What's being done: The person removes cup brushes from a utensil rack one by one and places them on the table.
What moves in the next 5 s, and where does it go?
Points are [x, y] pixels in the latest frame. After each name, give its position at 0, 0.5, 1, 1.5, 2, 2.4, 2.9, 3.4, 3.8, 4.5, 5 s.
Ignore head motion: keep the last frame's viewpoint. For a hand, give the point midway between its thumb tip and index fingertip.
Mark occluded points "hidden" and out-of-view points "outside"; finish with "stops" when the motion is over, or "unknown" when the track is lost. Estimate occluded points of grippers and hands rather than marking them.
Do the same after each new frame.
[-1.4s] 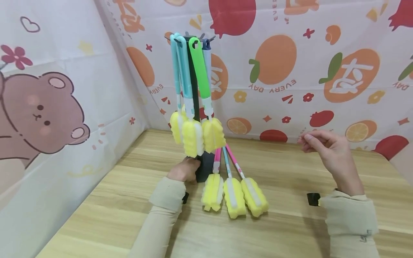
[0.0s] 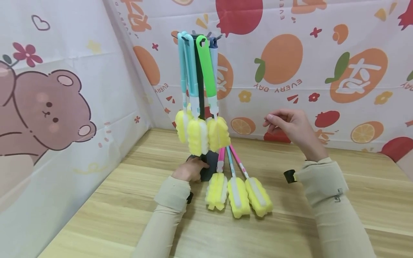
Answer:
light blue handled brush with white sponge: [216, 71] [216, 71] [216, 71] [216, 71] [216, 71] [216, 71] [216, 71] [216, 71] [216, 74] [221, 84] [228, 90]
right hand: [255, 119] [249, 116] [239, 117] [235, 116] [229, 114] [226, 110] [216, 108] [205, 107] [203, 109] [206, 106] [213, 107]

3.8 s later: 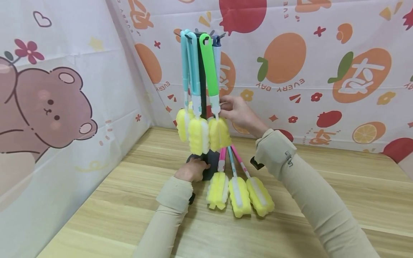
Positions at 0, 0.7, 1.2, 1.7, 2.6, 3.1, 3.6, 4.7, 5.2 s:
light blue handled brush with white sponge: [219, 73] [224, 83] [231, 89] [238, 100] [244, 106] [250, 108] [254, 112] [258, 122] [259, 127]
right hand: [205, 108] [208, 105] [215, 106] [222, 114] [229, 120] [235, 122] [240, 125] [247, 133] [249, 137]

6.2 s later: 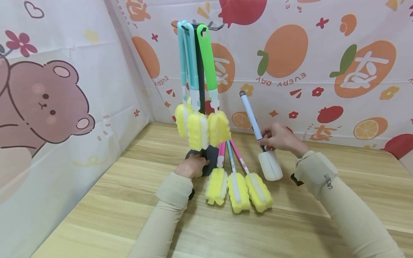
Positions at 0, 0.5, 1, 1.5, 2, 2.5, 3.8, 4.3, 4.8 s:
light blue handled brush with white sponge: [258, 134] [258, 141] [258, 146] [257, 151] [257, 156] [256, 160] [253, 163] stops
right hand: [248, 142] [250, 148] [250, 153] [249, 159] [247, 162] [245, 164] [244, 164] [245, 154] [244, 145]

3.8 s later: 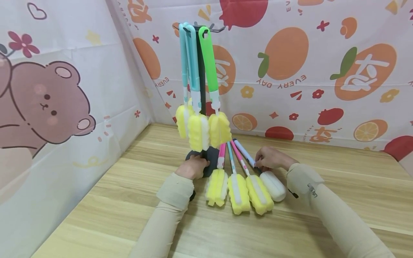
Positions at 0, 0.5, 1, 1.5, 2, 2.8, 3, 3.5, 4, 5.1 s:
right hand: [245, 165] [245, 156] [244, 146] [241, 140] [238, 133] [229, 119] [226, 117] [218, 111] [209, 105] [208, 111]

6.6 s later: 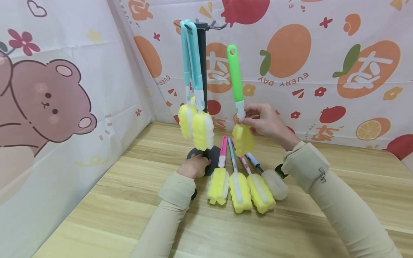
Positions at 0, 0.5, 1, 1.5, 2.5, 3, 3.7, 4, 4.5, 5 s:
green handled brush with yellow sponge: [239, 102] [243, 106] [248, 111] [253, 114] [259, 123] [261, 127] [263, 131] [264, 133] [264, 136] [264, 141]
right hand: [228, 119] [233, 120] [238, 122] [245, 124] [251, 131] [252, 134] [254, 138] [255, 140] [256, 142] [256, 145]

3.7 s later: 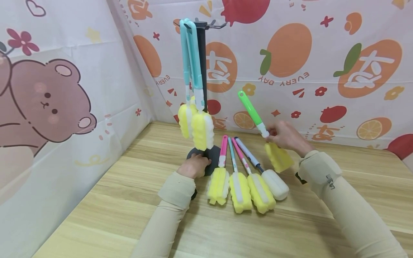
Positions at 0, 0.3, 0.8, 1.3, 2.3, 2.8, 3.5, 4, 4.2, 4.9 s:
green handled brush with yellow sponge: [263, 130] [265, 133] [264, 136] [264, 140] [267, 143] [268, 150] [268, 157] [267, 161] stops
right hand: [254, 137] [255, 140] [256, 142] [256, 145] [258, 147] [258, 154] [258, 161] stops

